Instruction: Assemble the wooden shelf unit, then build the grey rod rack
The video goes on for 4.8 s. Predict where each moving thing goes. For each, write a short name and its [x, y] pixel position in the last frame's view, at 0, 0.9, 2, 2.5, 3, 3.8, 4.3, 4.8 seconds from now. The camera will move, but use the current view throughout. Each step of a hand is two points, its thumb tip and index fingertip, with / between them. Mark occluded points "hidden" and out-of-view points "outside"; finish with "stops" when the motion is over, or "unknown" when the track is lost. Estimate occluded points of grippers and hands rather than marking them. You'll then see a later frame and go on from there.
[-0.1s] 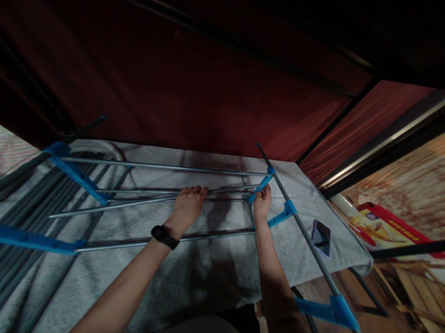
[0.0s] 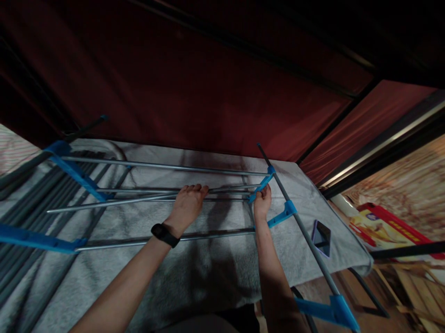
grey rod rack with blue connectors: hidden [179, 217] [170, 220] [176, 216] [174, 214] [171, 211] [167, 211] [167, 211]
grey metal rod: [170, 196] [176, 191] [178, 187] [178, 185] stops
left hand: [204, 195]/[207, 193] [205, 191]/[206, 191] [115, 197]/[120, 192] [45, 171]/[88, 174] [51, 166]/[89, 178] [49, 165]/[86, 174] [42, 162]/[72, 174] [45, 162]/[76, 173]

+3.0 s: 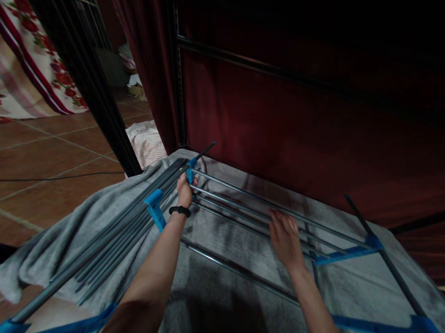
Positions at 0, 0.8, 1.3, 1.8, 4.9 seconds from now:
left hand: [183, 170]/[194, 182] [182, 169]/[194, 179] [181, 167]/[188, 177] [181, 167]/[189, 177] [203, 203]/[203, 199]
right hand: [273, 226]/[268, 211] [200, 190]/[192, 183] [194, 186]/[193, 183] [191, 184]/[191, 183] [234, 202]/[226, 191]

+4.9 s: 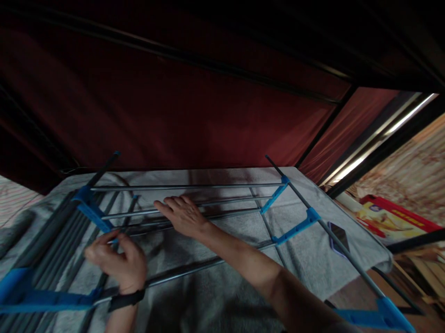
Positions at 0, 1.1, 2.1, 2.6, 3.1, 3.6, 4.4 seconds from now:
left hand: [128, 235]/[126, 232] [232, 202]/[232, 200] stops
right hand: [171, 213]/[156, 206] [270, 199]/[271, 196] stops

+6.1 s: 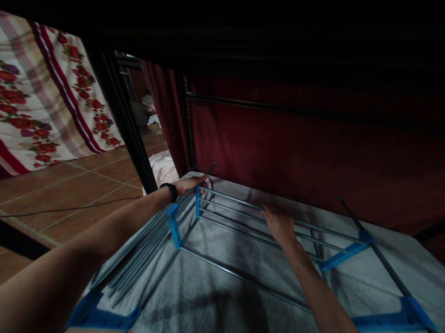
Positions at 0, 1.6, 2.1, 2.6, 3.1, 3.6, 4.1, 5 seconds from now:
right hand: [263, 212]/[261, 208] [331, 274]/[342, 264] [328, 262]/[323, 259] [324, 263]/[323, 259] [322, 262]/[320, 259] [321, 264]/[318, 261] stops

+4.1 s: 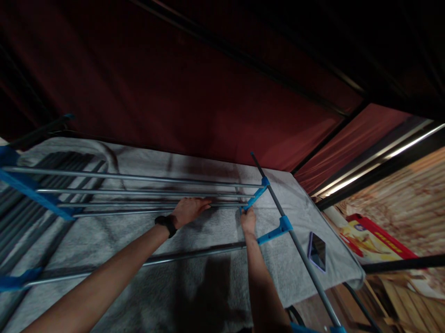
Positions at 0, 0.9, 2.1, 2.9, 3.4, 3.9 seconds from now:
left hand: [209, 206]/[211, 203] [200, 213]/[203, 208] [206, 215]/[211, 210] [205, 215]/[210, 211] [203, 215]/[209, 211] [202, 219]/[207, 215]

